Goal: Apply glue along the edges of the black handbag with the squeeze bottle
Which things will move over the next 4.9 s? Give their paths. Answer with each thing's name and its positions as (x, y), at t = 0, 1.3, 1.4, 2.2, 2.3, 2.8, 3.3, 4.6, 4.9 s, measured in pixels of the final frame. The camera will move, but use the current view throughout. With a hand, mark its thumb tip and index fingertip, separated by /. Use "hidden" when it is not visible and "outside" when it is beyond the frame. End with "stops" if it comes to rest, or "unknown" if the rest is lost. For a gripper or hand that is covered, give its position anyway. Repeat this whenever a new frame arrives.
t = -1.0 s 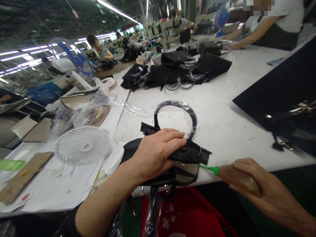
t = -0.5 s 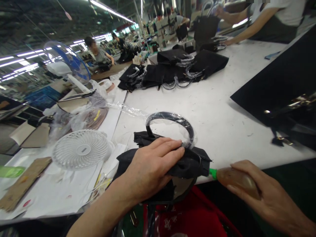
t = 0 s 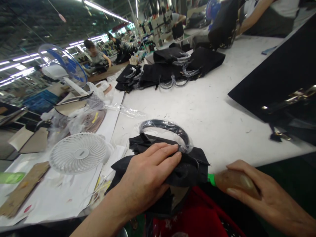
black handbag with plastic-wrapped handles: (168, 170) (169, 172) (169, 171) (171, 164) (172, 158) (181, 151) (179, 147) (183, 150) (181, 151)
amber glue squeeze bottle with green nozzle: (234, 184) (235, 181) (238, 180) (245, 178) (251, 172) (247, 162) (251, 152) (257, 177) (260, 182)
left hand: (167, 169)/(182, 156) (168, 172)/(182, 160) (167, 172)/(183, 160) (173, 160)/(181, 152) (169, 155)/(179, 148) (188, 158)/(194, 157) (181, 149)/(183, 149) (184, 156)/(192, 151) (185, 158)/(193, 155)
right hand: (229, 188)/(228, 171) (229, 188)/(231, 174) (231, 187)/(233, 170) (237, 182)/(238, 163) (240, 175)/(242, 158) (238, 166)/(243, 153) (243, 151)/(245, 140) (247, 180)/(246, 159) (247, 187)/(247, 165)

